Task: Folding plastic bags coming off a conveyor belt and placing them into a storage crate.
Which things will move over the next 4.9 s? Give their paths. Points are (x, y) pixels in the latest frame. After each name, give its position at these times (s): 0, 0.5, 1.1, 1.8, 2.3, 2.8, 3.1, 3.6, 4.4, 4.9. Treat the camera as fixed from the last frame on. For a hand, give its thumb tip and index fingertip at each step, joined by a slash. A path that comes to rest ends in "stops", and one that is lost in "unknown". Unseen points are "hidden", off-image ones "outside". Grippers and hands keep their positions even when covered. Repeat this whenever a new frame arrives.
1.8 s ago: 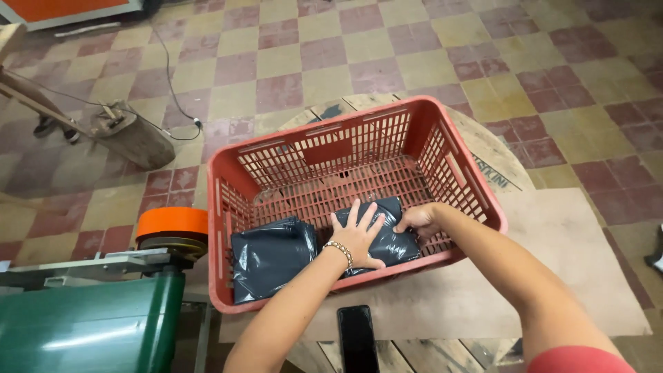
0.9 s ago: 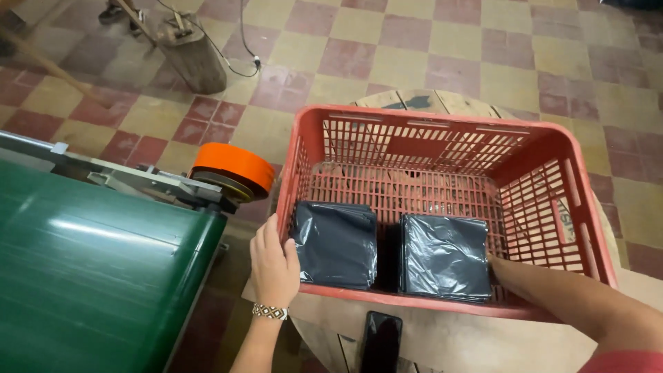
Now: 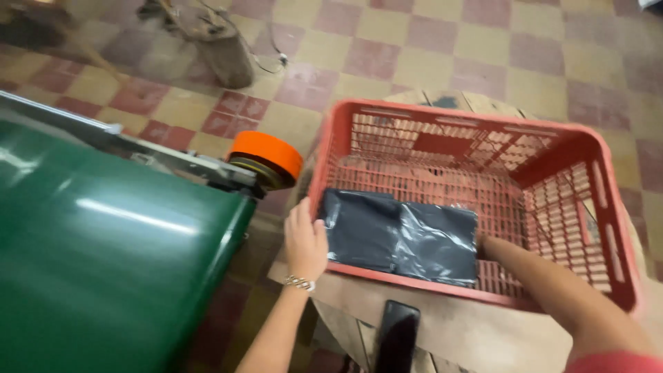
stack of folded black plastic bags: (437, 243) (383, 251) hidden hidden hidden hidden hidden hidden hidden hidden
left hand: (318, 222)/(307, 200) outside outside outside outside outside outside outside outside outside
right hand: (510, 249)/(513, 248) (363, 250)/(360, 235) outside outside outside outside outside outside outside outside

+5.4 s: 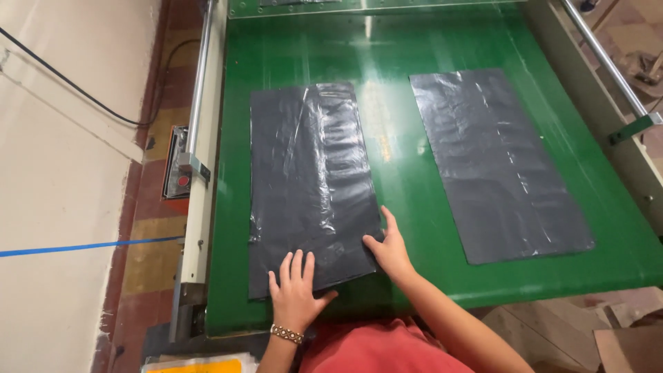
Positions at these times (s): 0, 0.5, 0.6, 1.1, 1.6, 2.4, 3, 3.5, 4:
black plastic bag: (313, 189) (325, 200) (325, 195) (320, 171) (319, 166) (321, 187) (325, 191) (329, 183) (344, 206)
left hand: (335, 290)/(309, 255) (273, 280)/(273, 276) (272, 252)/(272, 248) (274, 134)/(267, 131) (329, 146)/(328, 148) (260, 171)/(268, 181) (328, 192)/(312, 169) (296, 220)/(293, 224) (311, 197)/(303, 209)
right hand: (365, 237)/(380, 208) (407, 252)/(393, 255) (419, 226)/(393, 241) (370, 120)/(367, 132) (350, 132)/(351, 121) (377, 193)/(367, 192) (318, 199)/(323, 165) (333, 226)/(320, 195) (356, 216)/(350, 214)

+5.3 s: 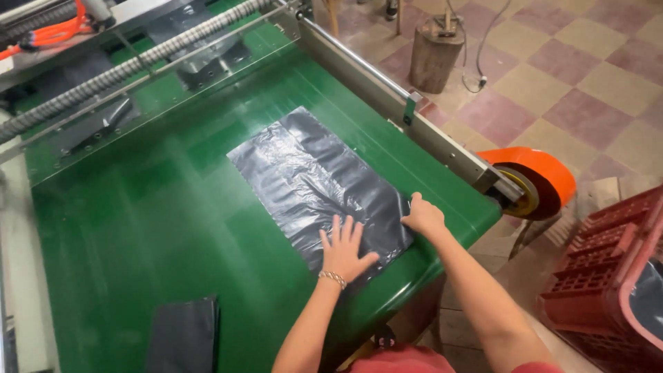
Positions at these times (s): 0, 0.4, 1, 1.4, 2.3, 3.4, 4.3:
black plastic bag: (323, 195) (317, 192) (333, 241) (334, 236) (332, 251) (345, 255) (333, 252)
left hand: (378, 259)/(360, 227) (334, 285)/(333, 279) (270, 221)/(262, 218) (266, 215)/(257, 212) (267, 262)/(272, 262) (331, 250)/(338, 264) (303, 273)/(292, 272)
right hand: (401, 221)/(414, 203) (397, 203)/(390, 196) (359, 191)/(360, 188) (331, 179)/(328, 157) (380, 237)/(372, 236) (352, 285)/(340, 282) (345, 259)/(349, 241)

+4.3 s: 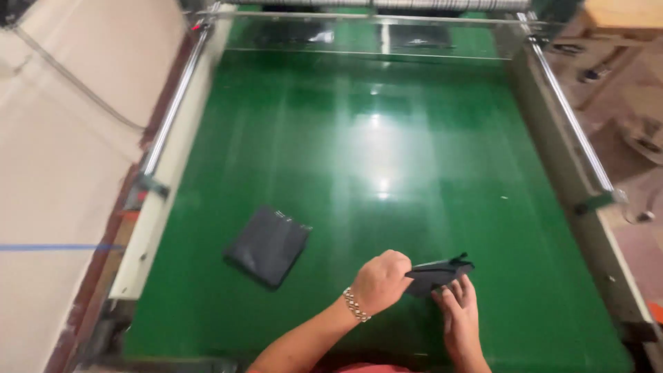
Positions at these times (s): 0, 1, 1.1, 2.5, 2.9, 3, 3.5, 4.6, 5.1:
black plastic bag: (268, 247) (262, 250) (265, 250) outside outside outside outside hidden hidden
black plastic bag: (437, 276) (272, 244) (273, 244) outside outside outside outside hidden hidden
black plastic bag: hidden hidden hidden hidden hidden hidden (350, 315) (226, 226) (222, 228)
left hand: (409, 275)/(404, 268) (265, 227)/(250, 216) (265, 228)/(253, 219) unknown
right hand: (444, 290)/(455, 277) (274, 260)/(281, 239) (273, 257)/(282, 233) outside outside outside outside (303, 279)/(302, 277) (282, 287)/(282, 288)

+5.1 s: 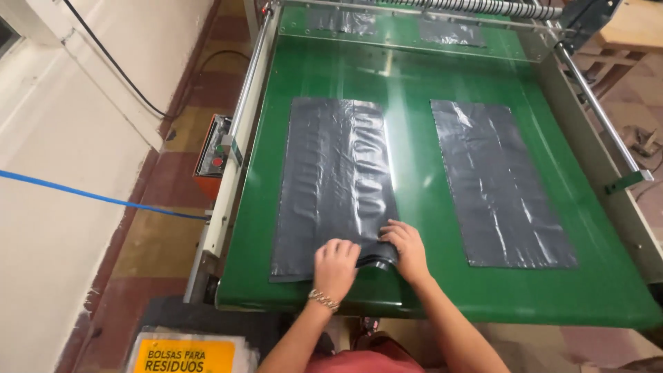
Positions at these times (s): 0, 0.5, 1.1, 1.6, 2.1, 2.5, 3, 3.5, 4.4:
black plastic bag: (337, 186) (375, 200) (367, 182) (369, 180) (367, 198) (367, 202) (365, 204) (372, 205) (369, 226)
left hand: (349, 259)/(351, 253) (319, 262)/(321, 256) (321, 146)/(314, 144) (359, 158)/(356, 159) (292, 178)/(313, 183) (314, 192)/(301, 176) (367, 212)/(353, 184) (330, 230)/(327, 230) (349, 215)/(342, 219)
right hand: (381, 244)/(381, 245) (427, 272)/(426, 269) (405, 158)/(407, 157) (391, 154)/(395, 146) (413, 209)/(410, 203) (407, 226)/(405, 215) (367, 210)/(381, 184) (354, 242)/(352, 212) (412, 251)/(403, 250)

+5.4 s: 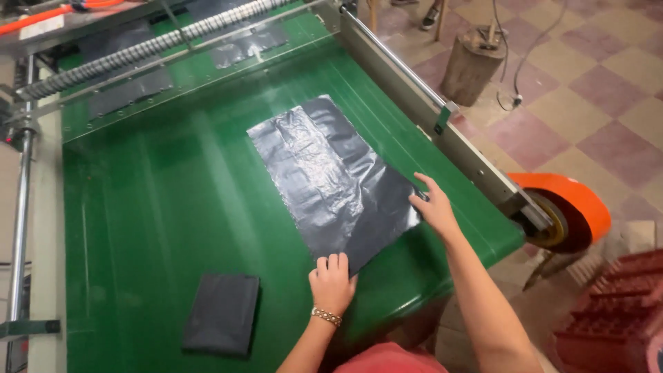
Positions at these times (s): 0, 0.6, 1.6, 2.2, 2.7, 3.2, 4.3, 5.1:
black plastic bag: (331, 181) (355, 248) (356, 244) (353, 261) (353, 264) (359, 261) (373, 264) (379, 260)
left hand: (350, 277)/(341, 260) (295, 244)/(290, 245) (322, 223)/(312, 216) (276, 249)/(304, 244) (305, 279)/(287, 262) (364, 273)/(344, 244) (344, 253)/(330, 266) (351, 255)/(337, 255)
right hand: (413, 198)/(413, 179) (393, 208)/(395, 204) (369, 188)/(373, 178) (406, 247)/(399, 243) (416, 268)/(408, 262) (347, 262)/(354, 230) (387, 280)/(384, 283) (389, 274)/(385, 271)

